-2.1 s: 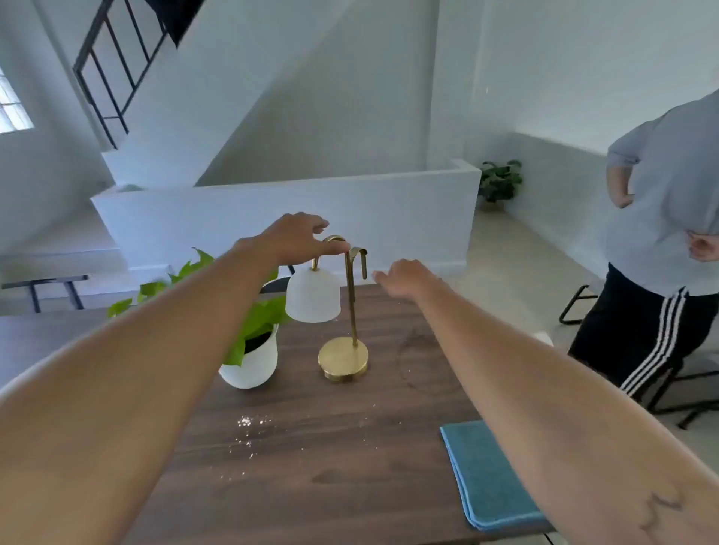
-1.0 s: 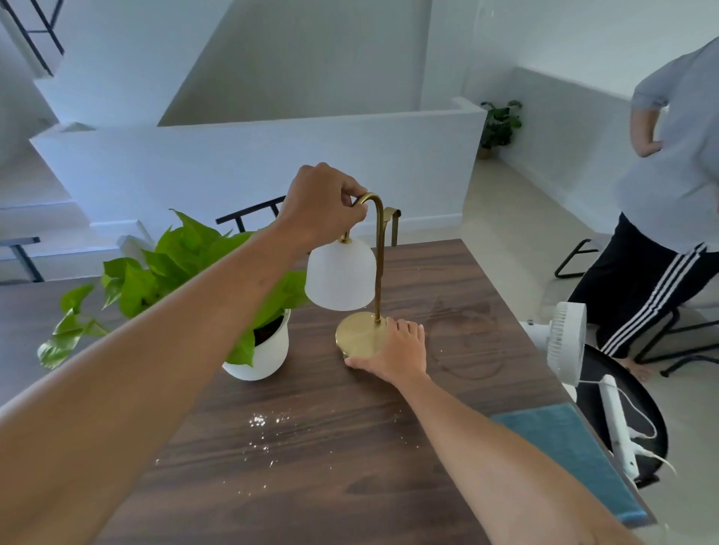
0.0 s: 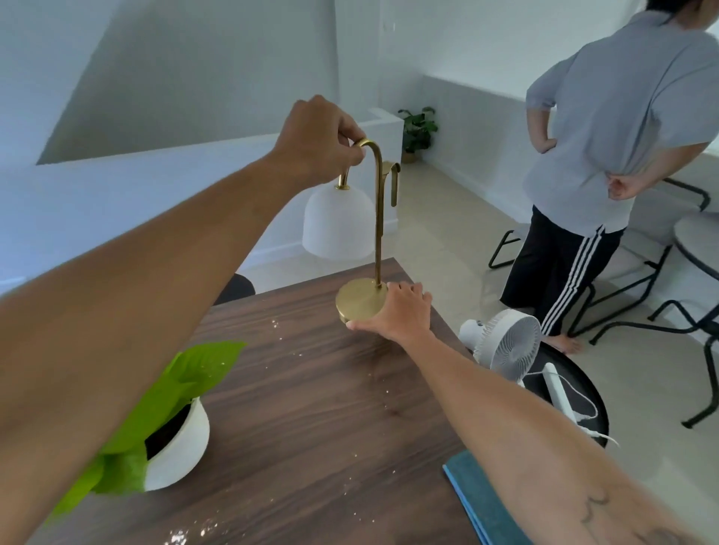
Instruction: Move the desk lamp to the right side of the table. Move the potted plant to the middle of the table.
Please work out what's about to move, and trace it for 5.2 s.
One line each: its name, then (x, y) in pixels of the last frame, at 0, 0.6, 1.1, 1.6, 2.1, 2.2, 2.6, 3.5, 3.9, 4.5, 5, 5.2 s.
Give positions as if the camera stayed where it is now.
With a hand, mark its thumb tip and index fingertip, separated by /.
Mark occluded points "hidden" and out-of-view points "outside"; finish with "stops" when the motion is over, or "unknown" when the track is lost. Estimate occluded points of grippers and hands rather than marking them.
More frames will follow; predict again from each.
brass desk lamp with white shade: (375, 236) (383, 219) (378, 226) (381, 229) stops
leafy green plant in white pot: (152, 416) (152, 416) (152, 416) (152, 416) (152, 416) (152, 416) (152, 416) (121, 403) (120, 402) (109, 407) (109, 395) (119, 365)
left hand: (363, 146)/(363, 135) (380, 154)/(380, 146) (374, 158)/(371, 153) (374, 163)/(371, 157) (375, 174)/(350, 156) (363, 181)/(336, 163) (206, 210)/(162, 184) outside outside/(26, 504) (141, 490)/(126, 455) (147, 475)/(128, 438) (153, 450)/(137, 407)
right hand: (346, 325)/(391, 290) (362, 288)/(390, 269) (350, 296)/(382, 272) (356, 299)/(387, 270) (352, 306)/(383, 289) (343, 313)/(372, 307) (235, 391)/(269, 344) (150, 502)/(209, 413) (154, 491)/(206, 409) (158, 486)/(194, 412) (168, 465)/(193, 406) (180, 433)/(201, 381)

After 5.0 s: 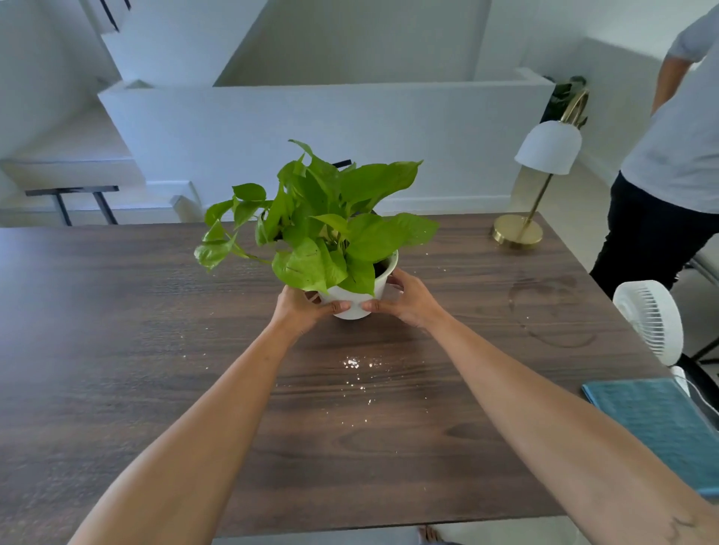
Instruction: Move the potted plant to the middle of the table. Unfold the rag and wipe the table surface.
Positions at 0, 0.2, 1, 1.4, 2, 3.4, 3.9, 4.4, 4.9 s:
leafy green plant in white pot: (340, 238) (355, 216) (437, 169) (445, 180) stops
blue microfiber rag: (661, 425) (661, 425) (661, 425) (661, 425) (661, 425) (655, 446) (662, 446) (602, 385) (525, 289)
left hand: (348, 307)/(330, 281) (364, 286)/(343, 260) (443, 225)/(425, 207) (452, 228)/(430, 219) (451, 234)/(427, 223) (602, 406)/(605, 373) (598, 377)/(604, 382) (577, 313)/(582, 308) (482, 235)/(474, 238)
right hand: (362, 306)/(374, 275) (376, 285)/(387, 256) (447, 226)/(455, 210) (455, 234)/(460, 215) (458, 234)/(463, 221) (626, 408)/(632, 395) (617, 406)/(632, 407) (632, 313)/(622, 318) (569, 270)/(570, 246)

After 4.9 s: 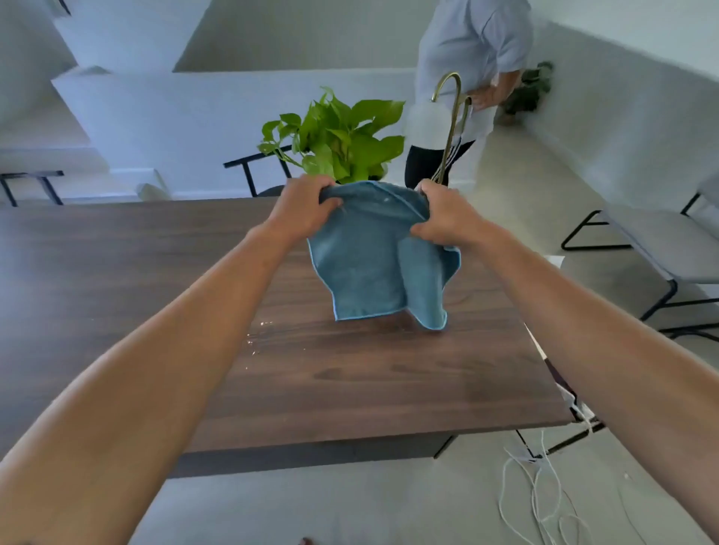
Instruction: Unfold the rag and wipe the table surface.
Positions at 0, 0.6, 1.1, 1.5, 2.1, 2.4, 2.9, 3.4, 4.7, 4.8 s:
blue microfiber rag: (380, 249) (380, 329) (387, 333) (416, 306) (443, 293) (386, 278) (437, 258) (450, 273) (456, 288) (472, 329)
left hand: (334, 200)/(330, 204) (332, 377)/(339, 363) (327, 310)/(316, 292) (318, 282)/(308, 275) (327, 247)/(319, 247) (320, 245)/(314, 246) (325, 245)/(309, 244) (321, 258)/(310, 242) (362, 274)/(337, 261) (364, 278)/(338, 265)
right hand: (413, 231)/(415, 210) (433, 353)/(420, 364) (348, 329)/(369, 302) (384, 302)/(406, 277) (416, 290)/(436, 264) (355, 277)/(371, 254) (412, 246)/(435, 231) (425, 271)/(445, 248) (431, 291)/(448, 263) (443, 339)/(458, 298)

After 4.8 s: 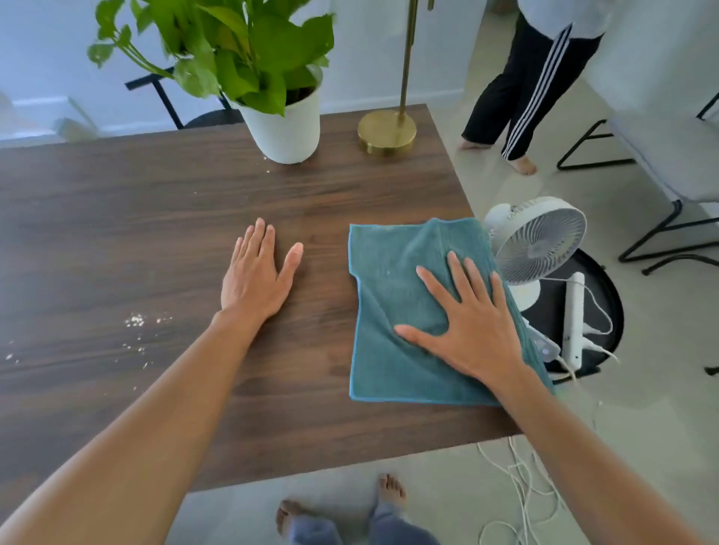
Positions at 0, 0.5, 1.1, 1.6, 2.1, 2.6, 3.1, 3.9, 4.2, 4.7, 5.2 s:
blue microfiber rag: (438, 312) (391, 311) (337, 353) (296, 307) (259, 294) (247, 279) (233, 221) (219, 180) (220, 165) (214, 173) (205, 197)
left hand: (295, 246)/(265, 226) (233, 298)/(213, 270) (90, 374)/(69, 337) (85, 373)/(75, 335) (72, 377)/(74, 336) (72, 364)/(78, 329) (86, 250)/(86, 238) (115, 172)/(116, 163) (120, 169)/(119, 161) stops
right hand: (400, 326)/(424, 265) (342, 318)/(377, 261) (273, 363)/(326, 299) (234, 309)/(290, 259) (197, 303)/(251, 250) (185, 287)/(237, 236) (175, 221)/(220, 183) (175, 171)/(220, 140) (178, 145)/(225, 121) (167, 164)/(214, 134) (161, 189)/(207, 156)

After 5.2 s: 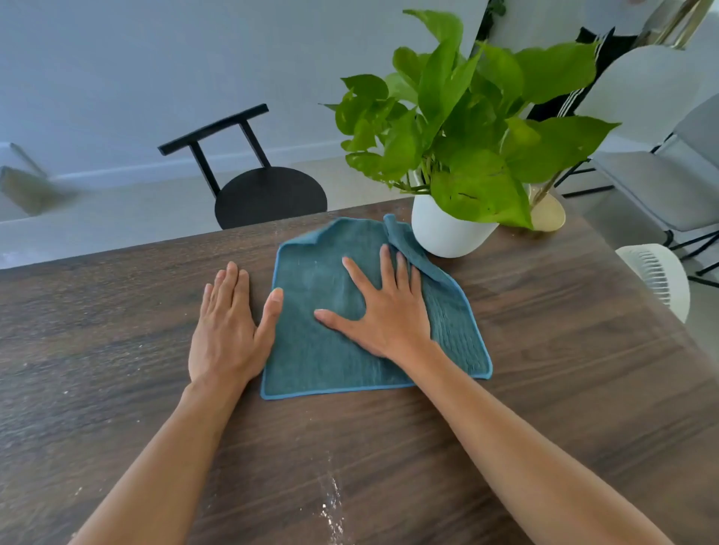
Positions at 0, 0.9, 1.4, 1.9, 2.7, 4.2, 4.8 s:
blue microfiber rag: (366, 309) (381, 324) (361, 325) (325, 397) (367, 433) outside outside
left hand: (276, 291)/(238, 268) (161, 350)/(132, 321) (154, 357)/(129, 323) (146, 356)/(130, 326) outside outside outside
right hand: (320, 309)/(350, 254) (326, 329)/(347, 267) (307, 336)/(328, 271) (267, 426)/(281, 339) (288, 472)/(328, 369) outside outside/(199, 514)

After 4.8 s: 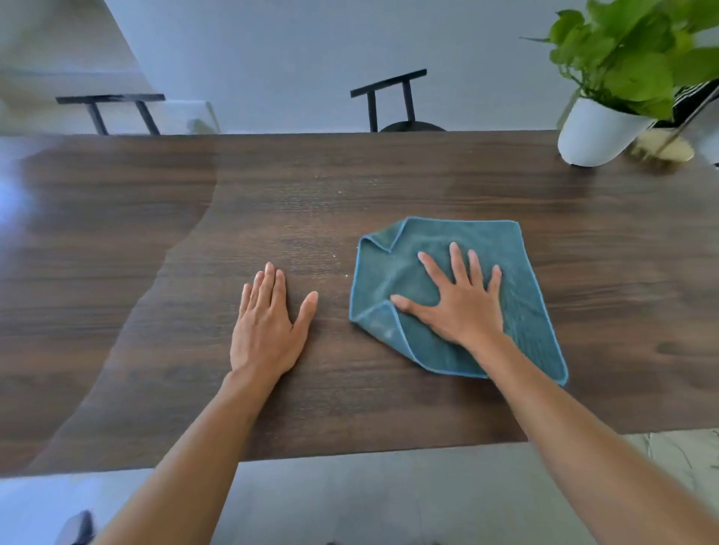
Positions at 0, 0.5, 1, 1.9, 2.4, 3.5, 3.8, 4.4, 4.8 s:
blue microfiber rag: (455, 297) (425, 269) (436, 218) (364, 219) (392, 334) (700, 252) (502, 270) (459, 181) (474, 162)
left hand: (310, 295)/(274, 269) (303, 267)/(279, 246) (307, 200)/(282, 190) (298, 226)/(270, 218) (311, 306)/(287, 284) (541, 254)/(489, 234) (461, 246)/(418, 235) (394, 188)/(358, 182) (361, 158)/(329, 152)
right hand: (398, 296)/(426, 251) (375, 267)/(407, 229) (396, 216)/(419, 185) (321, 220)/(346, 187) (344, 342)/(369, 282) (654, 239)/(663, 215) (475, 284)/(469, 240) (428, 177)/(441, 153) (441, 145)/(466, 128)

